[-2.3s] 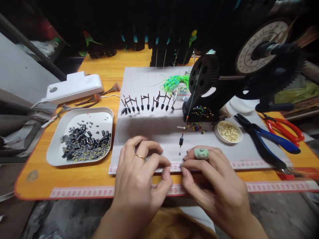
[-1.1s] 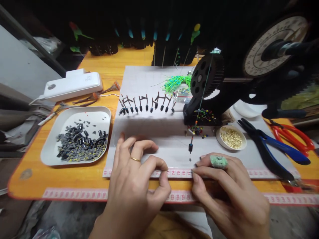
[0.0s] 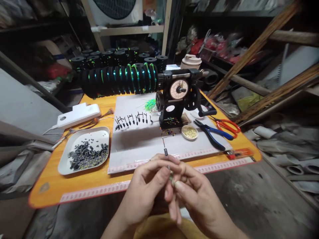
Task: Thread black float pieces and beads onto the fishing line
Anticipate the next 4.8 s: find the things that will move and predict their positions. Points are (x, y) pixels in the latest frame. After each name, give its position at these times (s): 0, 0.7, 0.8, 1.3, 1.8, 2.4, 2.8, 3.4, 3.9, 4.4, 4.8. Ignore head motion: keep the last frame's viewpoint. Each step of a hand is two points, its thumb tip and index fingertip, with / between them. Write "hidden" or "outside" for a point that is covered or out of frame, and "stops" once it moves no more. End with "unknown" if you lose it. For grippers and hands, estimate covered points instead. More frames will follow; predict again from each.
red-handled scissors: (225, 126) (225, 126) (225, 126) (225, 126) (225, 126) (228, 125) (228, 190) (201, 213) (203, 214) (221, 160) (230, 131)
fishing line with black float piece: (166, 152) (163, 154) (163, 158) (161, 151) (159, 149) (156, 154) (161, 154) (159, 156) (159, 155) (157, 153) (158, 155)
left hand: (166, 167)/(175, 173) (172, 181)/(177, 188) (172, 176)/(177, 186) (170, 162)/(176, 168) (171, 161)/(174, 167) (168, 162)/(172, 166) (163, 167)/(174, 173) (163, 170)/(174, 177) (163, 170)/(174, 177) (161, 171)/(172, 181) (166, 190)/(174, 193)
right hand: (173, 181)/(174, 185) (177, 189)/(175, 195) (175, 193)/(174, 200) (174, 190)/(177, 195) (170, 192)/(172, 202) (228, 121)/(227, 119) (215, 187)/(203, 167) (187, 228)/(163, 202) (193, 221)/(172, 203) unknown

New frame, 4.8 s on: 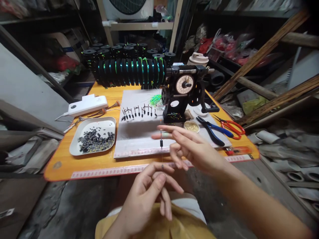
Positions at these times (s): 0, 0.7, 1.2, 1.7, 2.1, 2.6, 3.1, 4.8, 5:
fishing line with black float piece: (161, 143) (159, 131) (167, 124) (164, 129) (163, 126) (162, 129) (160, 128) hidden (152, 128)
left hand: (168, 172)/(174, 175) (165, 159)/(170, 171) (161, 166)/(167, 186) (167, 151)/(170, 149) (170, 164)/(172, 189) (160, 161)/(174, 177) (157, 102)/(157, 97) (102, 127)/(98, 129) (97, 127)/(98, 127)
right hand: (175, 133)/(164, 132) (160, 128)/(159, 140) (170, 117)/(170, 129) (165, 128)/(164, 140) (164, 123)/(165, 133) (163, 127)/(162, 136) (162, 133)/(157, 134) unknown

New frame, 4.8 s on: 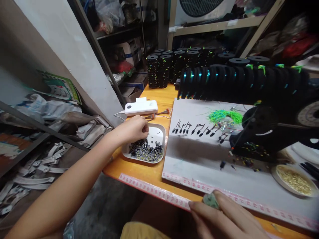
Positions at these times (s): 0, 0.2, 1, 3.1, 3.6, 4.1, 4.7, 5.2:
fishing line with black float piece: hidden (232, 164) (245, 176) hidden hidden (251, 166) (246, 164) (246, 170)
small gold swivel: hidden hidden hidden hidden hidden hidden (315, 228) outside
left hand: (150, 133)/(146, 134) (149, 134)/(151, 135) (228, 230)/(216, 215) unknown

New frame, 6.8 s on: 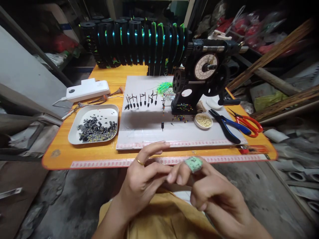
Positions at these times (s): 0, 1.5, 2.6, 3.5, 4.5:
fishing line with black float piece: (162, 125) (168, 126) (165, 121) (176, 121) (167, 128)
small gold swivel: hidden (175, 164) (169, 153) (186, 147) (188, 144)
left hand: (166, 172)/(176, 174) (169, 167)/(181, 169) (162, 156)/(163, 154) (174, 149)/(184, 130) (176, 147)/(187, 149)
right hand: (190, 192)/(193, 213) (175, 161)/(186, 161) (176, 145)/(176, 145) (192, 153)/(196, 148) (196, 142)/(216, 138)

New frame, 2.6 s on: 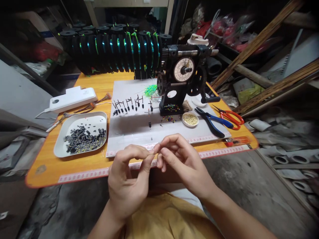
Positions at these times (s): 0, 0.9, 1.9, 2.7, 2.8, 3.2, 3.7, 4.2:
fishing line with black float piece: (150, 124) (161, 124) (150, 132) (147, 130) (147, 130) (146, 126) (149, 126) (144, 126)
small gold swivel: (156, 155) (172, 147) (171, 145) (163, 147) (162, 145) (160, 138) (164, 138) (159, 136)
left hand: (150, 159)/(148, 158) (162, 151)/(167, 132) (161, 149)/(170, 150) (158, 151)/(163, 153) (158, 149)/(163, 150) (155, 140)/(161, 142) (162, 140)/(166, 139) (156, 139)/(161, 140)
right hand: (162, 147)/(162, 147) (178, 152)/(180, 148) (178, 143)/(192, 137) (178, 140)/(187, 139) (179, 142)/(183, 141) (169, 144)/(164, 145) (173, 140)/(178, 155) (163, 138)/(159, 140)

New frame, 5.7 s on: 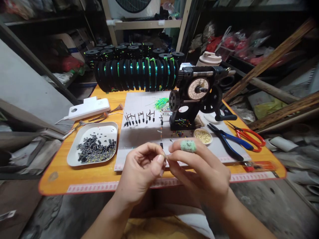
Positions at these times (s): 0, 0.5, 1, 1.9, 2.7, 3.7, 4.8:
fishing line with black float piece: (161, 145) (159, 144) (156, 145) (160, 142) (159, 142) (159, 153) (168, 140)
small gold swivel: (166, 158) (169, 159) (172, 165) (168, 169) (164, 163) (165, 176) hidden
left hand: (167, 155)/(163, 160) (164, 164)/(169, 165) (167, 169)/(174, 163) (166, 169)/(165, 172) (164, 162)/(161, 165) (163, 174)/(164, 176) (160, 170)/(169, 164)
right hand: (172, 159)/(166, 159) (174, 162)/(172, 163) (178, 168)/(177, 172) (167, 165)/(166, 170) (114, 49)/(137, 70) (174, 175)/(164, 173) (179, 167)/(180, 172)

